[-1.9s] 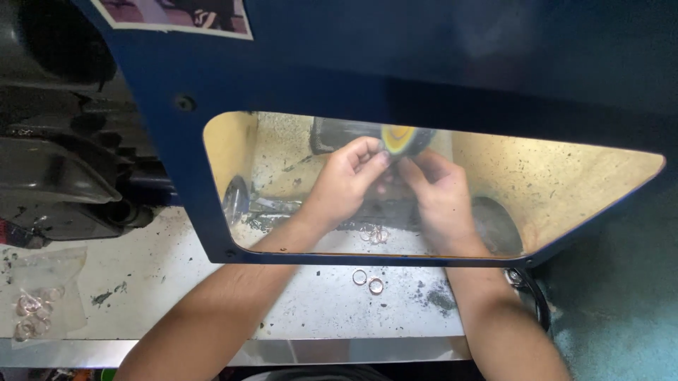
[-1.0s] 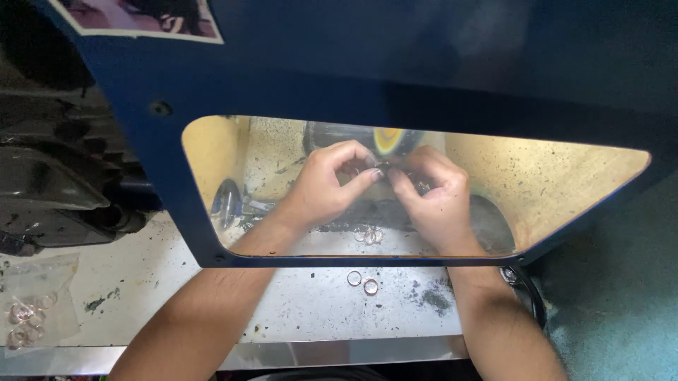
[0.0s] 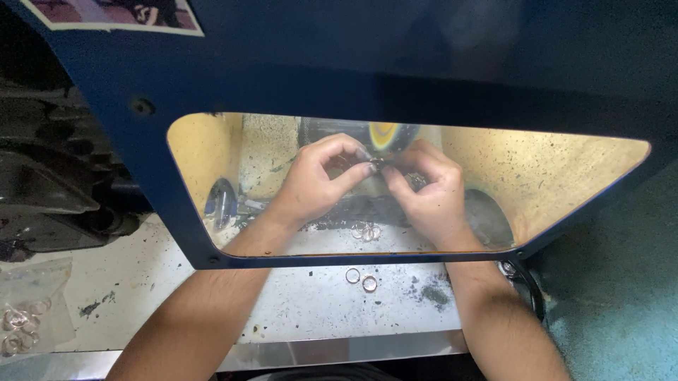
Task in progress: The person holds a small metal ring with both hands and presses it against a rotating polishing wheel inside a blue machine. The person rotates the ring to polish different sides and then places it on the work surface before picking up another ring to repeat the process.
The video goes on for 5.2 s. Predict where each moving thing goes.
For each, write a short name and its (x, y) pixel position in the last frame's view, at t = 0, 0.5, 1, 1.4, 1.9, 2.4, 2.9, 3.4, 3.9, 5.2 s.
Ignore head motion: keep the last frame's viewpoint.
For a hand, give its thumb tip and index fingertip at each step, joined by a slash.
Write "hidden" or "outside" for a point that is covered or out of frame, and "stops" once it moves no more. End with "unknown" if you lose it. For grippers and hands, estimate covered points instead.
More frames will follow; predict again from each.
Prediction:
small shiny metal ring: (376, 164) (374, 147) (370, 145) (382, 156) (377, 166) (374, 151) (375, 148) (376, 161) stops
left hand: (372, 164)/(369, 159) (373, 152)/(380, 148) (368, 150)/(374, 148) (381, 155)/(382, 153) (375, 173)/(370, 164) (374, 150)/(377, 145) (375, 154)/(378, 152) (371, 162)/(357, 143) (377, 151)/(346, 140) (365, 163)/(363, 167)
right hand: (385, 164)/(384, 163) (379, 153)/(375, 151) (374, 153)/(375, 160) (388, 153)/(383, 153) (389, 166)/(386, 158) (380, 152)/(376, 160) (381, 152)/(374, 156) (378, 160)/(381, 155) (384, 154)/(409, 146) (396, 171)/(393, 160)

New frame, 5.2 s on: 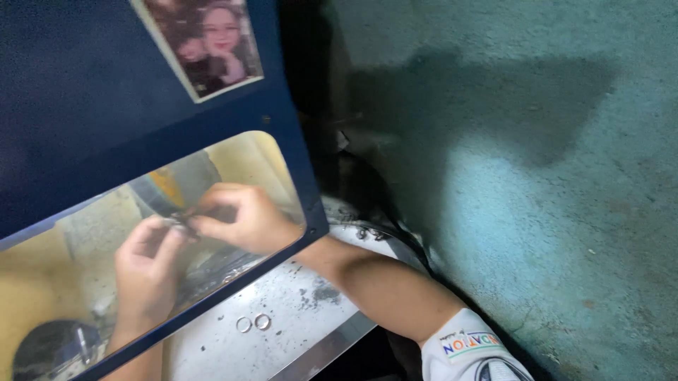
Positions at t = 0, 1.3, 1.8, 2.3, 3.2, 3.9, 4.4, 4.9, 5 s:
left hand: (184, 229)/(185, 232) (181, 234)/(178, 230) (180, 219)/(190, 220) (178, 217)/(186, 217) (184, 231)/(191, 230) (181, 218)/(194, 216) (185, 238)/(189, 239) (172, 228)/(185, 225) (177, 224)/(192, 219)
right hand: (188, 227)/(188, 218) (188, 229)/(190, 218) (183, 217)/(188, 215) (185, 212)/(189, 211) (191, 217)/(199, 212) (189, 215)/(186, 213) (196, 232)/(202, 221) (178, 231)/(184, 220) (178, 224)/(181, 217)

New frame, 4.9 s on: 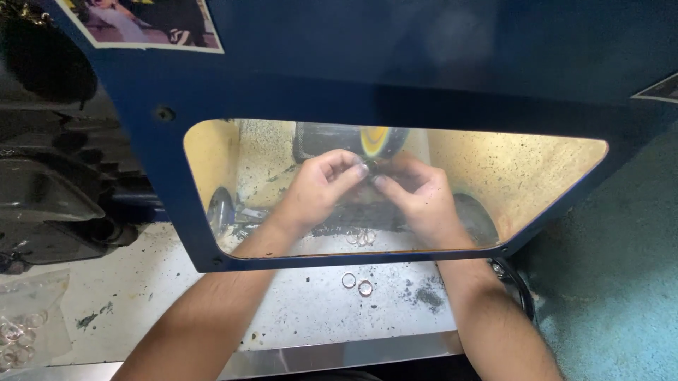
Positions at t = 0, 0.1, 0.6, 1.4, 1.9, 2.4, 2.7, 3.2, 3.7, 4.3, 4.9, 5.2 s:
small shiny metal ring: (371, 168) (376, 164) (370, 157) (377, 198) (371, 191) (369, 169) (369, 160) (364, 155) (373, 163) (361, 153) (372, 162) (369, 157)
left hand: (365, 167)/(370, 170) (368, 165)/(375, 167) (366, 161)/(374, 163) (366, 198)/(373, 201) (367, 190)/(369, 180) (363, 167)/(363, 159) (366, 159)/(369, 151) (363, 158)/(366, 150) (374, 162)/(377, 162) (363, 160)/(364, 160) (366, 160)/(374, 167) (366, 158)/(372, 158)
right hand: (369, 173)/(370, 164) (371, 167)/(372, 161) (371, 160)/(372, 157) (368, 213)/(381, 186) (367, 196)/(376, 180) (371, 168)/(366, 167) (375, 159)/(367, 169) (372, 159)/(366, 166) (379, 163)/(374, 166) (369, 157)/(363, 163) (381, 165)/(373, 167) (374, 158)/(370, 166)

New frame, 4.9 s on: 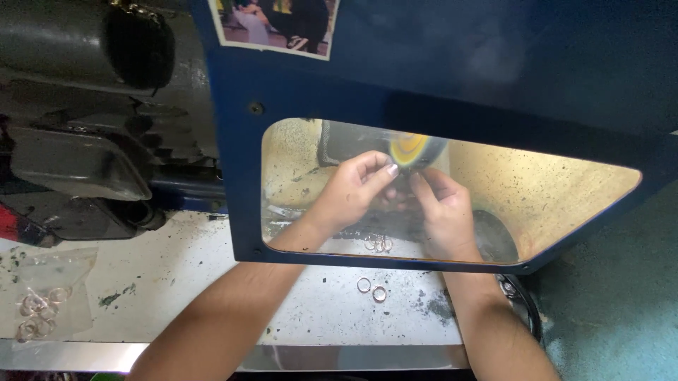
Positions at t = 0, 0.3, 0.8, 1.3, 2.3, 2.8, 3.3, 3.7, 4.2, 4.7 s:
small shiny metal ring: (400, 170) (398, 166) (402, 178) (395, 168) (402, 183) (394, 166) (400, 186) (400, 186) (398, 172) (397, 171)
left hand: (397, 168)/(402, 175) (396, 166)/(400, 167) (394, 183)/(394, 165) (397, 171)/(381, 161) (399, 192)/(392, 161) (394, 171)/(390, 164) (410, 199)/(403, 192) (411, 200)/(402, 189) (394, 168)/(400, 168) (392, 167)/(401, 166)
right hand: (408, 174)/(399, 175) (403, 167)/(397, 174) (406, 179)/(406, 177) (403, 168)/(394, 170) (402, 181)/(395, 182) (400, 170)/(396, 175) (405, 187)/(393, 194) (405, 187)/(394, 193) (406, 177)/(399, 177) (400, 175)/(399, 176)

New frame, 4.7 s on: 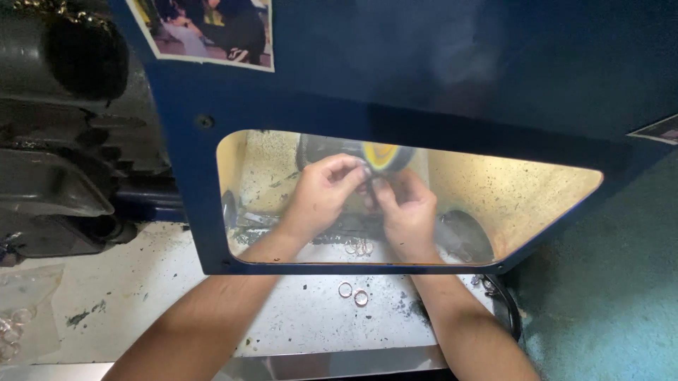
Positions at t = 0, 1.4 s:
small shiny metal ring: (370, 174) (379, 192)
left hand: (364, 170)/(373, 169) (375, 189)/(381, 184)
right hand: (373, 178)/(371, 179) (385, 194)/(388, 191)

